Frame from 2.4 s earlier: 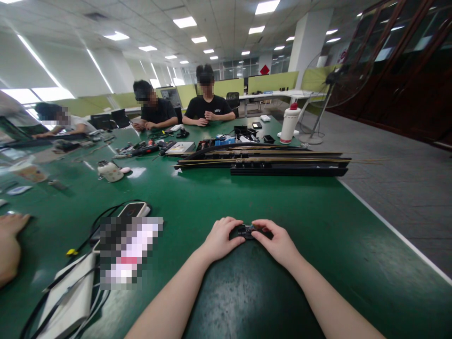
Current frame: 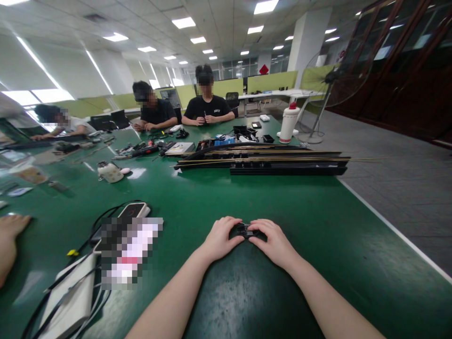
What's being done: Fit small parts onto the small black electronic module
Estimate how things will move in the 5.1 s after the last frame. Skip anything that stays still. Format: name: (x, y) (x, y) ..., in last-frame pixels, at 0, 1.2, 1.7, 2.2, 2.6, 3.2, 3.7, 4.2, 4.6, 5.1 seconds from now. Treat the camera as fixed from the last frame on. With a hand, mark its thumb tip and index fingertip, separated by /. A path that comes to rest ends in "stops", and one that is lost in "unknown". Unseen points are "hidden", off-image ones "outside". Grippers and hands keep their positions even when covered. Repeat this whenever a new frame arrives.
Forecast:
tiny gray component: (247, 226) (264, 215) (269, 213) (271, 213) (271, 213) (264, 214) (250, 223) stops
right hand: (251, 238)/(247, 231) (265, 218)/(266, 213) (269, 216)/(270, 212) (272, 214)/(273, 211) (272, 214)/(273, 210) (265, 217)/(265, 212) (254, 231)/(251, 223) (252, 237)/(245, 231) (255, 234)/(250, 220) (256, 232)/(252, 219)

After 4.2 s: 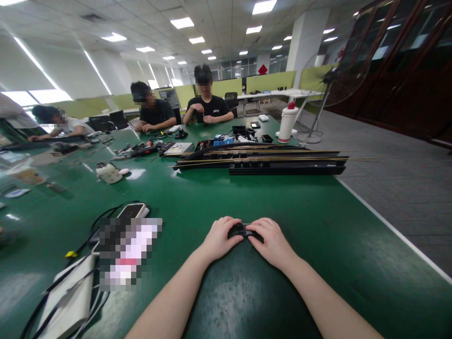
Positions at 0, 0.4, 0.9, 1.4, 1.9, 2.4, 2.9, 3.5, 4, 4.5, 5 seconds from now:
tiny gray component: (246, 227) (247, 225) (248, 226) (247, 226) (247, 227) (245, 226) (246, 228) (245, 225) (259, 217) (268, 210) (270, 210)
right hand: (251, 236)/(244, 231) (254, 234)/(249, 220) (255, 232)/(250, 219) (254, 232)/(250, 220) (255, 225)/(252, 218) (257, 222)/(253, 218) (249, 238)/(247, 232) (250, 237)/(248, 231) (258, 222)/(261, 217) (269, 213)/(268, 208) (271, 212)/(270, 208)

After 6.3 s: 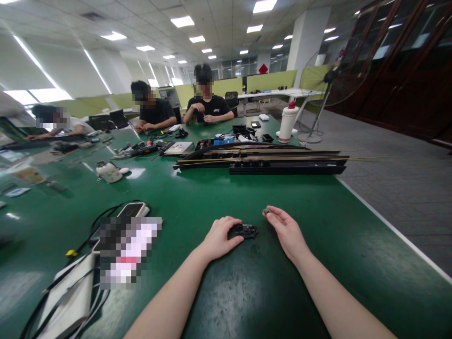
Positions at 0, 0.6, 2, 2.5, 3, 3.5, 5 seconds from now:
tiny gray component: (266, 211) (250, 224) (246, 227) (246, 227) (246, 227) (247, 227) (247, 224)
right hand: (267, 213)/(267, 208) (254, 229)/(252, 221) (252, 237)/(247, 222) (252, 236)/(247, 223) (252, 236)/(248, 223) stops

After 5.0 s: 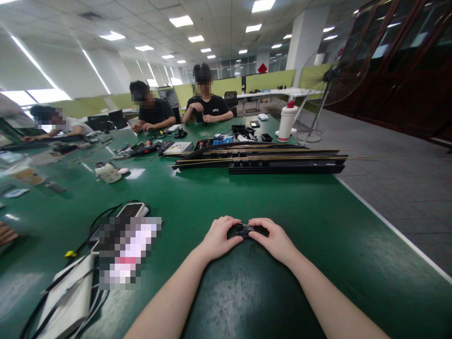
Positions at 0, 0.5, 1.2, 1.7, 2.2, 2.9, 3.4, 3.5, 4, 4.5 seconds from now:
tiny gray component: (246, 223) (253, 220) (261, 214) (264, 213) stops
right hand: (251, 233)/(248, 226) (254, 225)/(255, 219) (262, 217)/(263, 212) (266, 213)/(266, 210) stops

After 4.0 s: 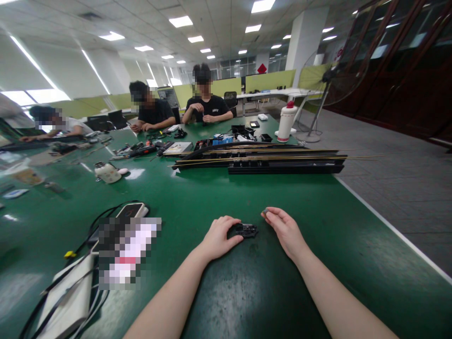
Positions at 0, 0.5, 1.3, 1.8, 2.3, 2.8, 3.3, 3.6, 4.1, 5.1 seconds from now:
tiny gray component: (265, 212) (265, 212) (265, 212) (264, 213) (252, 219) (244, 226) stops
right hand: (267, 213)/(267, 209) (267, 212)/(266, 209) (267, 213)/(266, 210) (266, 213)/(266, 210) (254, 225)/(254, 218) (248, 236)/(243, 229) (248, 235)/(243, 229) (248, 236)/(243, 230) (250, 239)/(245, 224) (251, 238)/(245, 224)

